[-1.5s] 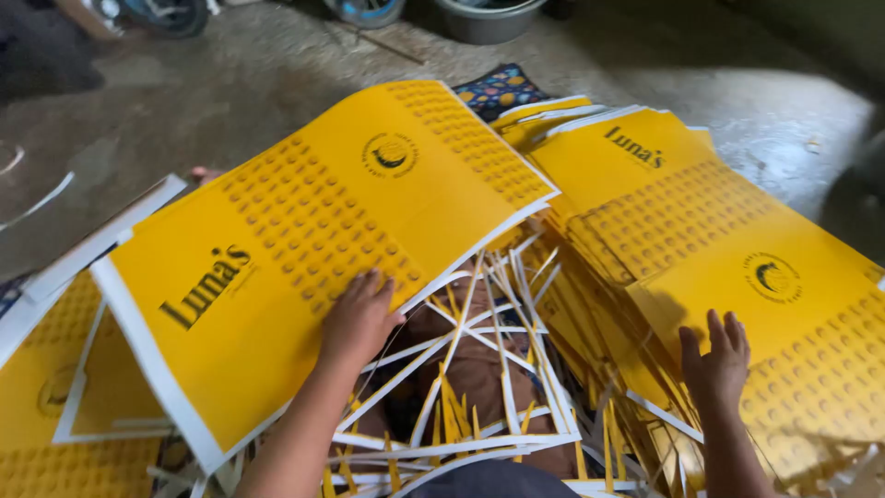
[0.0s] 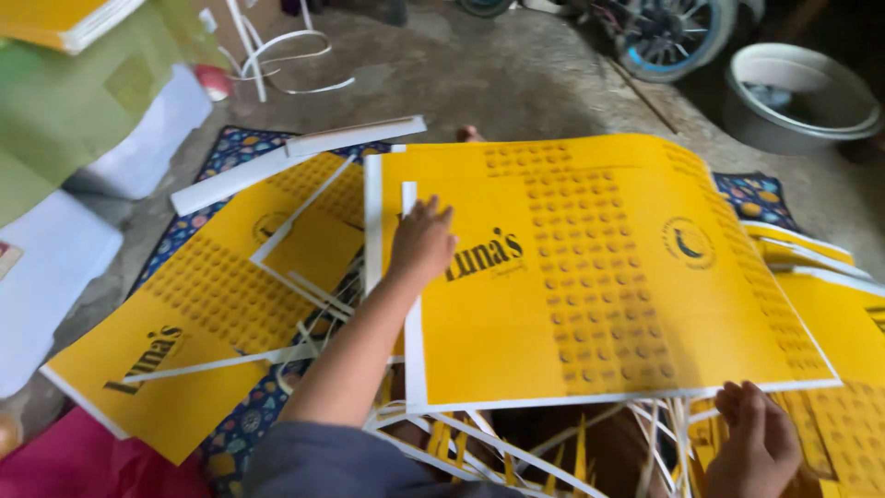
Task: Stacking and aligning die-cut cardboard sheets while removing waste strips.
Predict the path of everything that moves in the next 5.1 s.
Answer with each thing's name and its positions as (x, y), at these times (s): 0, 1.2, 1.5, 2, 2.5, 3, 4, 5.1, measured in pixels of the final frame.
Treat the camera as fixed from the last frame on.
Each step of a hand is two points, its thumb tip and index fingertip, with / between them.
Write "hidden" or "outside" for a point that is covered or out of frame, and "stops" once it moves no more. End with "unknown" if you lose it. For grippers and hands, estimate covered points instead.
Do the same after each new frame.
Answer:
yellow Luna's die-cut cardboard sheet: (608, 284) (587, 244) (579, 247) (577, 251) (580, 256) (588, 241) (587, 242) (590, 251)
white cardboard waste strip: (413, 304) (425, 292) (420, 293) (418, 287) (418, 286) (406, 256) (410, 250) (419, 256)
left hand: (454, 237)/(451, 206) (410, 189)/(406, 190) (399, 187)/(398, 190) (422, 273)/(410, 255) (430, 298)/(413, 275) (409, 285)/(389, 261) (414, 337)/(393, 308) (450, 305)/(440, 274)
right hand: (755, 392)/(743, 385) (428, 241)/(435, 204) (428, 240)/(436, 205) (432, 234)/(440, 207) (437, 235)/(443, 209) (468, 278)/(470, 248) (459, 270)/(468, 242) (529, 393)/(510, 414)

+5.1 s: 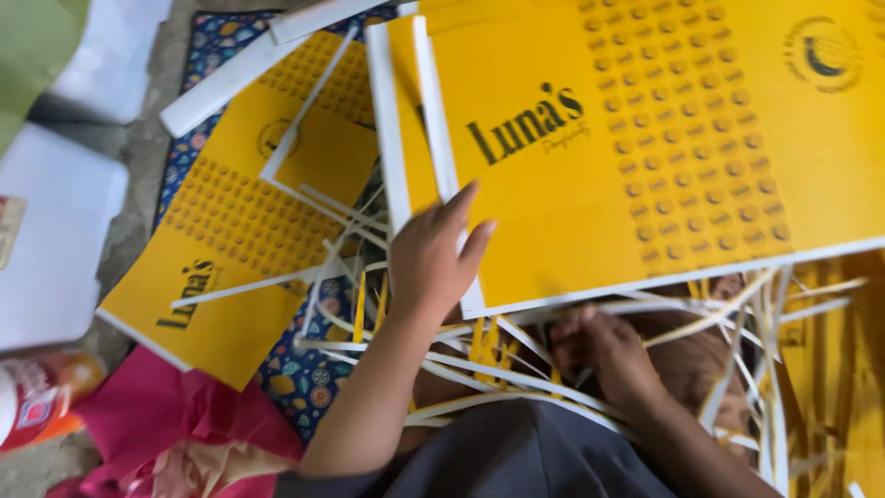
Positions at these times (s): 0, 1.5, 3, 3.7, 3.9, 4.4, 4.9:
yellow Luna's die-cut cardboard sheet: (691, 131) (679, 104) (687, 107) (682, 105) (677, 114) (667, 148) (682, 145)
white cardboard waste strip: (444, 166) (531, 304) (539, 302) (537, 302) (527, 325) (588, 312) (596, 323)
left hand: (491, 223)/(475, 184) (591, 187)/(566, 140) (592, 181)/(564, 134) (594, 179)/(565, 132) (589, 196)/(565, 140) (531, 200)/(518, 167) (626, 179)/(601, 118)
right hand: (589, 309)/(565, 331) (543, 311)/(538, 331) (550, 309)/(553, 320) (542, 310)/(543, 323) (541, 336)/(537, 359) (609, 312)/(599, 314) (597, 331)/(578, 335)

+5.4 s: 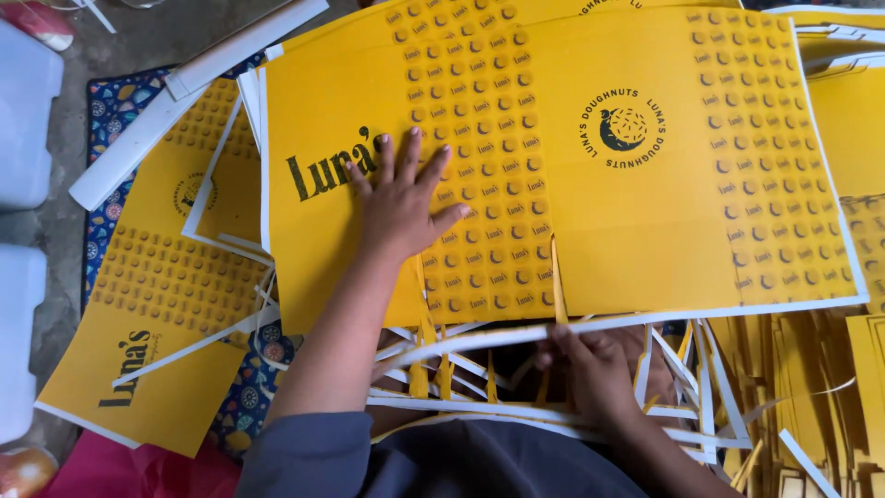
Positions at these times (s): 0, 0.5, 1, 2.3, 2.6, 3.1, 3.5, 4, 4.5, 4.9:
yellow Luna's die-cut cardboard sheet: (546, 173) (490, 185) (462, 187) (422, 177) (420, 175) (421, 175) (418, 168) (413, 171) stops
white cardboard waste strip: (546, 332) (531, 342) (648, 347) (641, 393) (639, 386) (633, 367) (631, 366) (694, 317) (707, 297) (705, 282)
left hand: (468, 202)/(446, 144) (403, 215)/(394, 152) (584, 215)/(576, 141) (525, 240)/(539, 173) (522, 245)/(540, 177) (519, 253)/(540, 187) (511, 257)/(536, 195) stops
right hand: (556, 326)/(550, 346) (649, 332)/(624, 332) (629, 343)/(621, 352) (641, 391)/(626, 401) (658, 387)/(642, 415) (638, 343)/(638, 369) (648, 309)/(644, 335) (688, 298)/(680, 318) (712, 239)/(711, 262) (746, 174)/(728, 209)

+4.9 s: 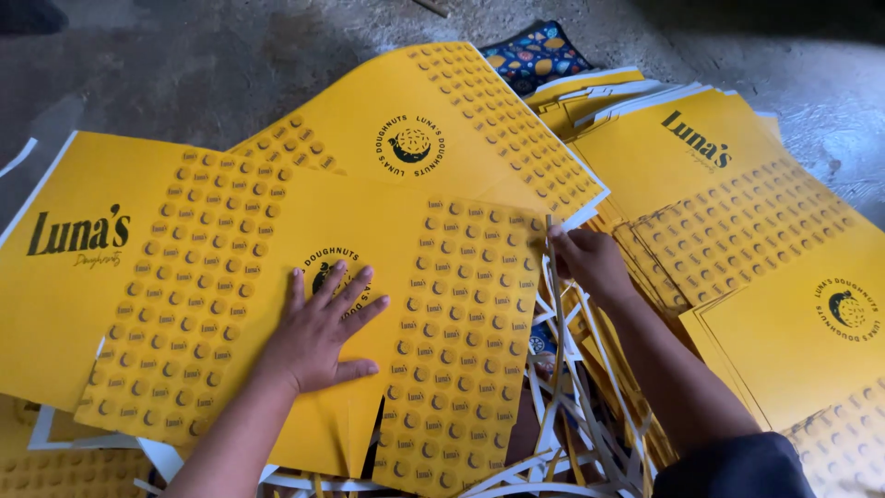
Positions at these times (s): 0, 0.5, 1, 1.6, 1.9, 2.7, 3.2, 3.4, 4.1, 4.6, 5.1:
yellow Luna's die-cut cardboard sheet: (270, 304) (275, 301) (272, 304) (468, 226) (799, 257) (623, 245) (623, 245) (623, 245) hidden hidden hidden
yellow Luna's die-cut cardboard sheet: (325, 145) (325, 145) (325, 145) (325, 145) (325, 145) (316, 227) (326, 237) (321, 252) (290, 259) (256, 288) (368, 267)
white cardboard waste strip: (559, 325) (559, 322) (561, 349) hidden hidden hidden hidden hidden hidden hidden hidden
white cardboard waste strip: hidden hidden hidden hidden hidden (101, 373) (101, 373) (101, 373) (98, 391) outside (245, 409)
left hand: (378, 365)/(388, 298) (376, 363)/(387, 297) (380, 365)/(387, 297) (408, 376)/(380, 330) (438, 354)/(426, 305) (341, 401)/(299, 332) (268, 457)/(227, 405) (240, 474)/(228, 412) (243, 461)/(242, 469) outside (104, 353)/(98, 348)
right hand: (552, 227)/(554, 256) (547, 237)/(552, 253) (586, 315)/(554, 321) (730, 317)/(731, 331) outside (870, 469)/(865, 462) (615, 308)/(603, 282) (454, 385)/(430, 361) (352, 401)/(317, 373) (387, 383)/(367, 370) unknown

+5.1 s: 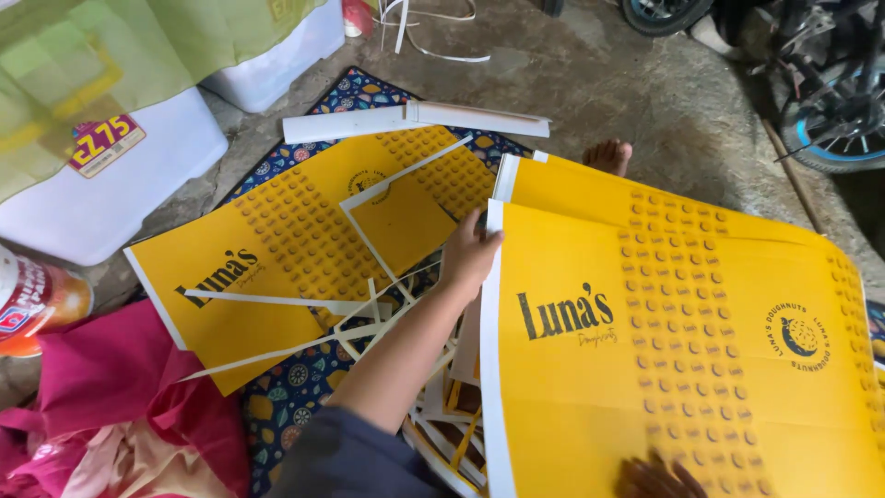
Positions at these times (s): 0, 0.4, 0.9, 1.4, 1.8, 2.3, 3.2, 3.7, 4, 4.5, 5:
yellow Luna's die-cut cardboard sheet: (691, 360) (720, 336) (718, 325) (723, 332) (725, 330) (731, 331) (748, 341) (755, 336) (765, 322) stops
white cardboard waste strip: (491, 339) (522, 319) (513, 317) (513, 314) (513, 318) (517, 311) (524, 315) (531, 295) (535, 258) (525, 263) (539, 263)
left hand: (504, 235)/(482, 222) (539, 201)/(536, 207) (527, 200)/(527, 207) (528, 200)/(529, 208) (517, 193)/(516, 199) (527, 262)/(511, 254) (527, 337)/(512, 306) (529, 324)/(522, 285) (534, 290)/(522, 257) (531, 290)/(513, 261) (524, 355)/(507, 309)

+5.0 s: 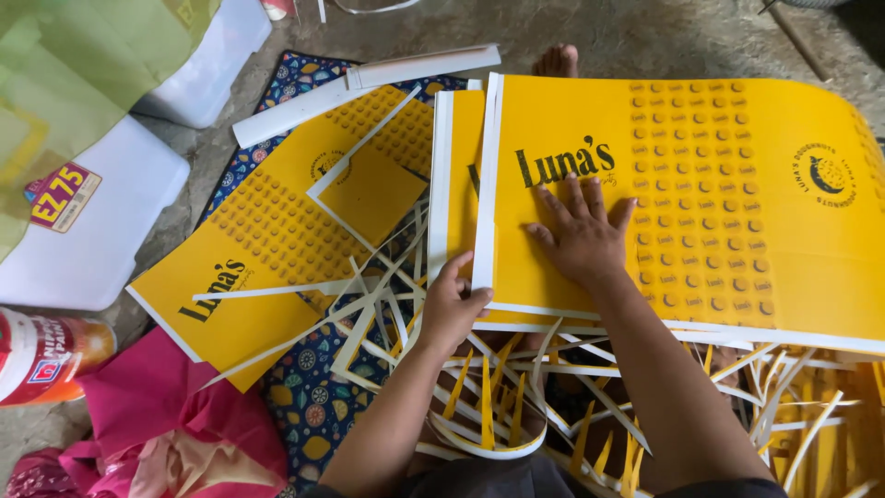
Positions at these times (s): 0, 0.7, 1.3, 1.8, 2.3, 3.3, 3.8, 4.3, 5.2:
yellow Luna's die-cut cardboard sheet: (705, 205) (700, 215) (711, 225) (695, 230) (693, 227) (686, 215) (688, 214) (693, 215) (687, 255)
white cardboard waste strip: (487, 201) (477, 219) (478, 214) (465, 241) (484, 357) (513, 350) (516, 352) (517, 355) (589, 383)
left hand: (487, 295)/(466, 254) (481, 327)/(459, 264) (631, 271)/(631, 228) (622, 283)/(623, 241) (588, 283)/(587, 231) (601, 263)/(596, 219) (602, 264)/(597, 220) (608, 265)/(602, 216) (616, 264)/(609, 217)
right hand: (529, 222)/(541, 189) (575, 313)/(561, 309) (646, 338)/(634, 354) (642, 367)/(635, 380) (545, 364)/(530, 377) (535, 362)/(531, 377) (531, 370)/(529, 387) (530, 376)/(522, 390) (640, 385)/(629, 398)

